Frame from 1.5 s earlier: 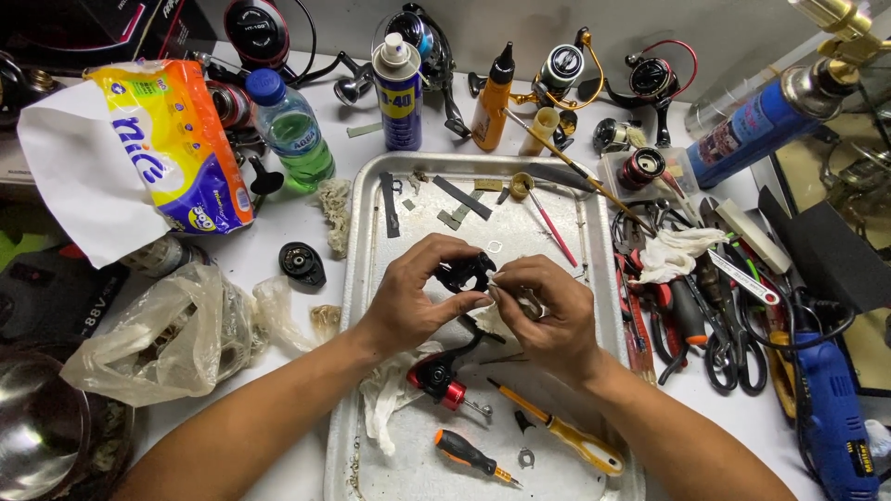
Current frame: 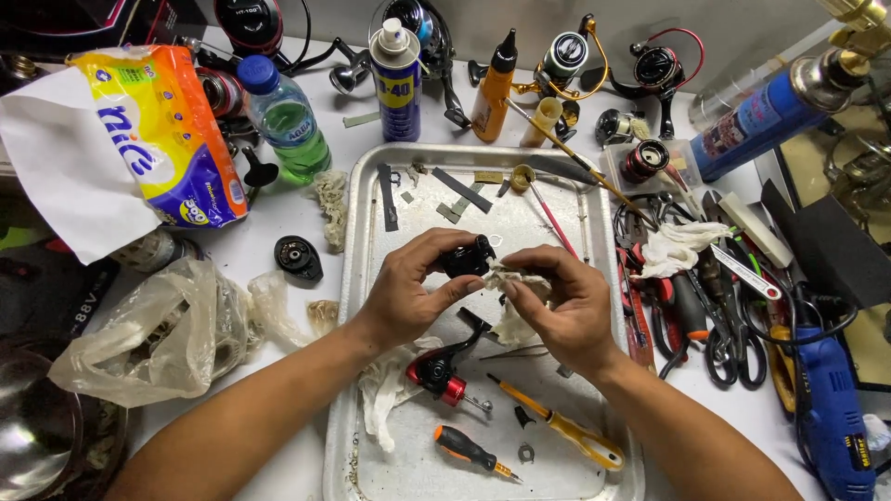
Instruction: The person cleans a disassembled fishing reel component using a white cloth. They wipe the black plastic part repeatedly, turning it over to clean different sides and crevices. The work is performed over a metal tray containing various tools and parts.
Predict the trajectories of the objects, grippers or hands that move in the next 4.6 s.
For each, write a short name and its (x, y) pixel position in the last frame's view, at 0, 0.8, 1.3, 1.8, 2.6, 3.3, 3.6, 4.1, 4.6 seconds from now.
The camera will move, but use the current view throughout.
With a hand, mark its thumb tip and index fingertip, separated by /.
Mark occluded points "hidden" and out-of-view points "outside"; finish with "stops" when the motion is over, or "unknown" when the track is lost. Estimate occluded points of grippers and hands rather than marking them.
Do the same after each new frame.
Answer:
black plastic reel rotor: (466, 259) (471, 274) (464, 259) (473, 273) (475, 278) (479, 283) (474, 281) (486, 287) (488, 282)
stained white wiping cloth: (517, 301) (499, 306) (512, 284) (521, 288) (520, 296) (522, 295) (519, 292) (523, 285) (522, 293)
left hand: (478, 281)/(474, 239) (485, 289)/(480, 251) (481, 282)/(475, 236) (487, 300)/(487, 252) (486, 310)/(478, 253) (488, 315)/(480, 255) (487, 313)/(479, 259) (489, 315)/(483, 251) (487, 301)/(498, 257)
right hand: (500, 285)/(503, 263) (494, 283)/(493, 282) (502, 280)/(508, 264) (514, 280)/(515, 267) (509, 274)/(505, 264) (508, 277)/(499, 272) (503, 276)/(500, 272) (504, 268)/(498, 257) (494, 274)/(488, 260)

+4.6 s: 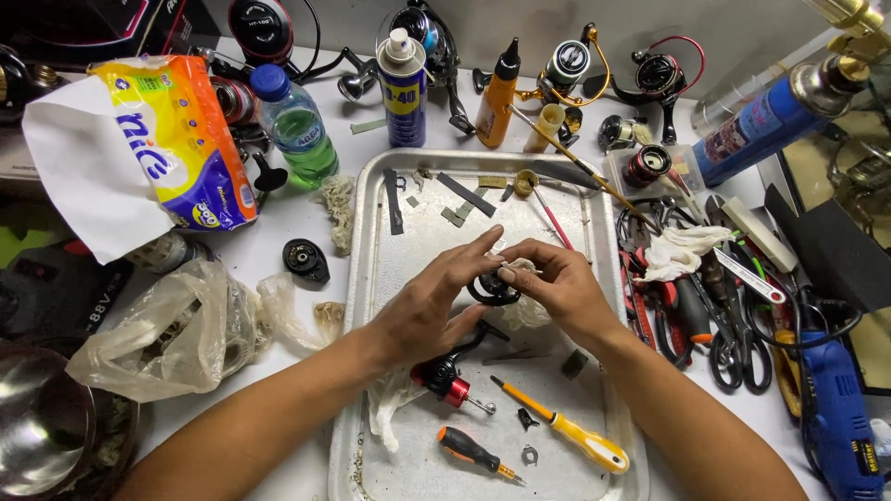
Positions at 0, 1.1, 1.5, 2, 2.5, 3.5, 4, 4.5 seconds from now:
black plastic reel rotor: (491, 285) (498, 281) (501, 288) (497, 291) (487, 270) (477, 262) (478, 259) (486, 289)
stained white wiping cloth: (525, 296) (527, 315) (525, 313) (528, 314) (526, 273) (486, 278) (485, 272) (496, 274)
left hand: (490, 303)/(501, 260) (496, 311)/(497, 248) (495, 316)/(503, 258) (492, 318)/(500, 263) (490, 302)/(487, 239) (487, 294)/(488, 236) (486, 296)/(485, 235) (495, 312)/(502, 250)
right hand: (498, 277)/(492, 263) (511, 276)/(502, 275) (508, 274)/(496, 258) (506, 273)/(491, 264) (535, 253)/(526, 238) (496, 293)/(477, 289) (499, 291)/(478, 289) (511, 285)/(489, 276)

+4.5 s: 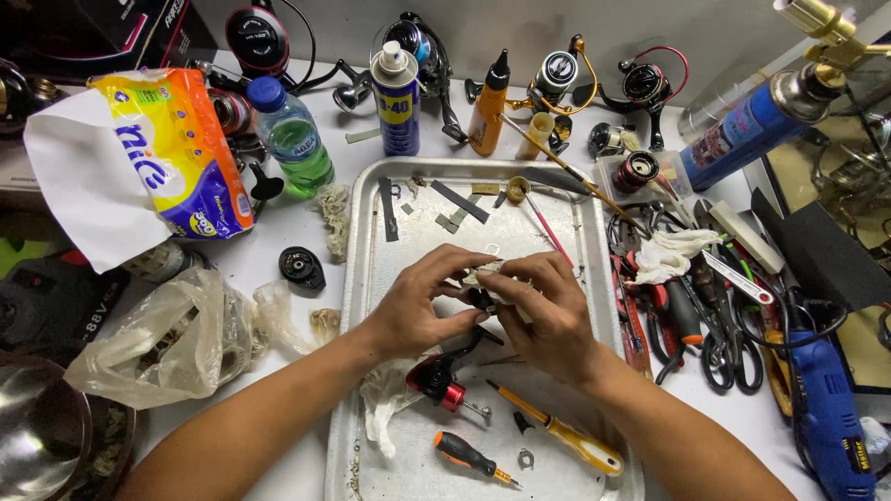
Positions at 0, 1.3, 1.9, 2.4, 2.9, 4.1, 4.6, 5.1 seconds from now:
black plastic reel rotor: (479, 292) (480, 285) (475, 271) (480, 289) (480, 282) stops
stained white wiping cloth: (489, 277) (489, 270) (475, 286) (485, 272) (496, 285) (515, 298) (505, 286) (508, 296)
left hand: (489, 314)/(494, 253) (482, 307)/(486, 250) (474, 289)/(482, 238) (474, 302)/(485, 247) (478, 310)/(490, 251) (473, 294)/(495, 263) (471, 296)/(482, 245) (475, 301)/(472, 240)
right hand: (503, 287)/(482, 278) (506, 276)/(492, 265) (495, 293)/(480, 285) (498, 285)/(490, 273) (505, 279)/(503, 278) (506, 275)/(509, 273) (501, 280)/(498, 249) (513, 280)/(512, 255)

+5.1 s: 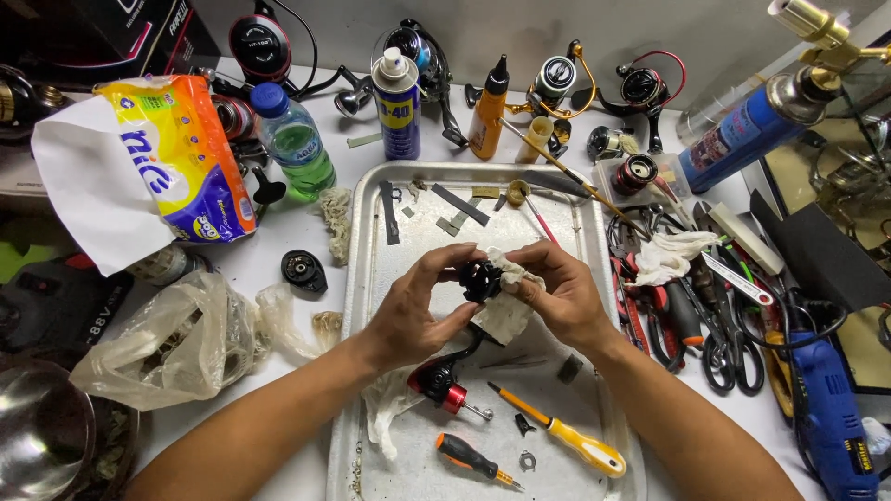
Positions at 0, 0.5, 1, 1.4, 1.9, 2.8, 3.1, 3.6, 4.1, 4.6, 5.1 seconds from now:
black plastic reel rotor: (479, 280) (481, 281) (474, 278) (467, 284) (469, 294) (465, 280) (462, 282) (463, 280) (468, 295) (452, 274) (454, 269)
stained white wiping cloth: (508, 298) (510, 294) (521, 291) (498, 282) (495, 297) (508, 292) (498, 304) (491, 296) (483, 302) (473, 289) (464, 295)
left hand: (476, 303)/(472, 242) (478, 306)/(474, 248) (476, 301)/(477, 250) (481, 308)/(459, 233) (486, 313)/(471, 248) (475, 302)/(464, 241) (480, 307)/(463, 263) (462, 277)/(456, 257) (476, 295)/(467, 273) (448, 250)/(447, 254) (447, 246)/(445, 252)
right hand: (514, 283)/(512, 258) (510, 283)/(510, 264) (524, 258)/(526, 252) (491, 293)/(487, 256) (496, 303)/(482, 282) (516, 273)/(504, 251) (499, 291)/(485, 269) (492, 300)/(474, 282) (492, 300)/(474, 272) (485, 304)/(464, 290) (490, 309)/(461, 295)

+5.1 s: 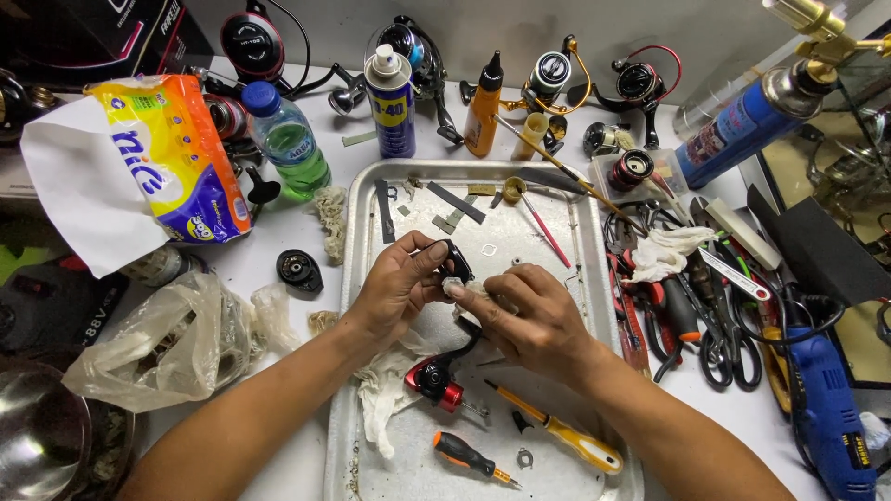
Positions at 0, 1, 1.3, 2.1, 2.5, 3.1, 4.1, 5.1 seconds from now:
black plastic reel rotor: (450, 267) (444, 275) (440, 268) (464, 267) (469, 282) (466, 275) (470, 304) (470, 289)
stained white wiping cloth: (459, 292) (467, 290) (468, 285) (486, 286) (488, 282) (497, 290) (501, 306) (505, 284)
left hand: (442, 243)/(441, 250) (457, 255)/(440, 258) (450, 249)/(439, 245) (452, 256)/(455, 234) (470, 275)/(473, 249) (462, 269)/(465, 244) (472, 292)/(481, 273) (469, 285)/(460, 247)
right hand: (485, 307)/(456, 293) (489, 293)/(460, 274) (487, 295)/(457, 271) (500, 279)/(477, 247) (505, 280)/(480, 265) (507, 280)/(485, 267) (493, 296)/(501, 295) (495, 281)/(488, 268)

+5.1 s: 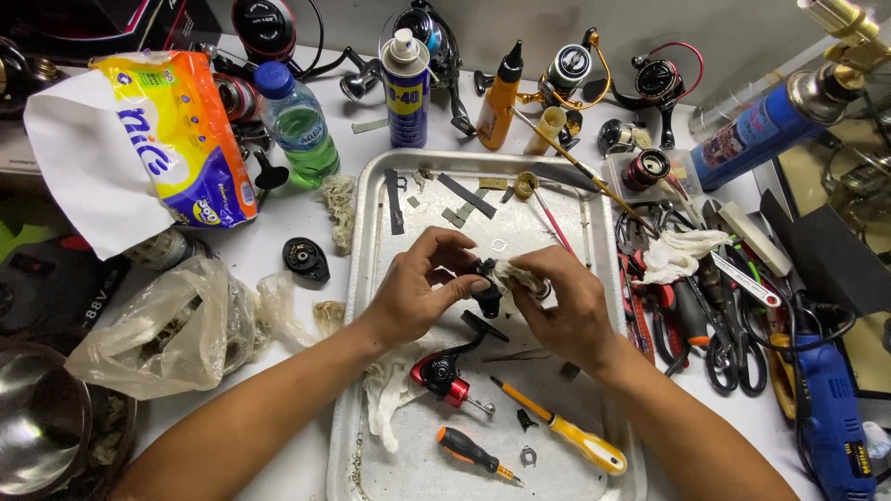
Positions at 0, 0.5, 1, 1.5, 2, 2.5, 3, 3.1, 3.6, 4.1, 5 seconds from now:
black plastic reel rotor: (483, 285) (478, 285) (478, 273) (492, 275) (496, 264) (498, 267) (508, 267) (518, 264) (504, 271) (481, 265) (485, 281)
stained white wiping cloth: (519, 281) (506, 284) (510, 274) (495, 253) (490, 244) (497, 238) (502, 243) (519, 234) (507, 241) (509, 243) (509, 272)
left hand: (482, 281)/(474, 242) (482, 277)/(474, 263) (466, 261)/(460, 260) (471, 266)/(466, 266) (466, 268)/(456, 269) (465, 264)/(456, 261) (470, 259)/(464, 262) (467, 261)/(461, 266) (472, 263)/(460, 245) (472, 277)/(476, 266) (477, 288)/(496, 262)
right hand: (509, 278)/(504, 265) (493, 293)/(491, 276) (491, 289)/(515, 252) (485, 287)/(506, 261) (504, 273)/(517, 256) (505, 277)/(516, 259) (502, 280)/(515, 267) (515, 273)/(526, 261) (497, 286)/(515, 274) (512, 267)/(535, 222) (509, 273)/(521, 276)

